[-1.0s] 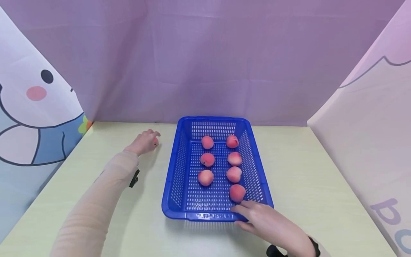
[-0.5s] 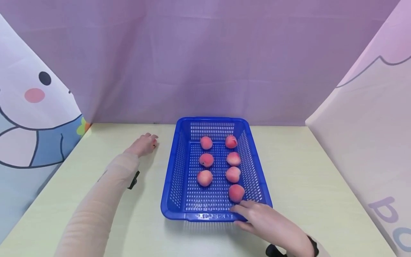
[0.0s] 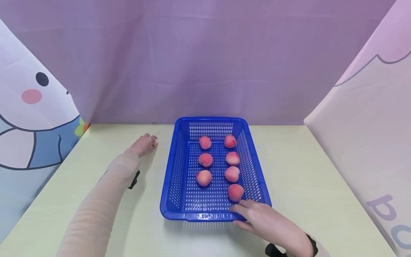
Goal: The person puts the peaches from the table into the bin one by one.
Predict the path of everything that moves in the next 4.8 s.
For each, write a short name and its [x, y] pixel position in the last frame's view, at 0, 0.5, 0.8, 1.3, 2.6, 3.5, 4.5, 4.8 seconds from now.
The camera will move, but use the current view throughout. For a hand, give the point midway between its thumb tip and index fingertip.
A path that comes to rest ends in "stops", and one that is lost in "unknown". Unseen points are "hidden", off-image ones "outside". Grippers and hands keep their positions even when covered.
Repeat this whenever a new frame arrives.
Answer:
pink peach: [150, 143] [151, 143] [151, 143] [154, 143] [154, 142] [162, 142] [189, 150] [198, 156]
left hand: [153, 142] [152, 143] [151, 143] [156, 143] [157, 141] [161, 143] [189, 152] [200, 158]

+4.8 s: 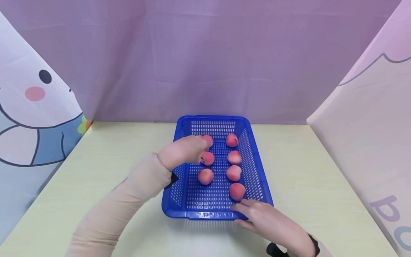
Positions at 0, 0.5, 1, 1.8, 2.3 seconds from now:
pink peach: [200, 155] [212, 164] [216, 175] [212, 191] [210, 195]
left hand: [202, 157] [212, 168] [214, 177] [221, 190] [215, 196]

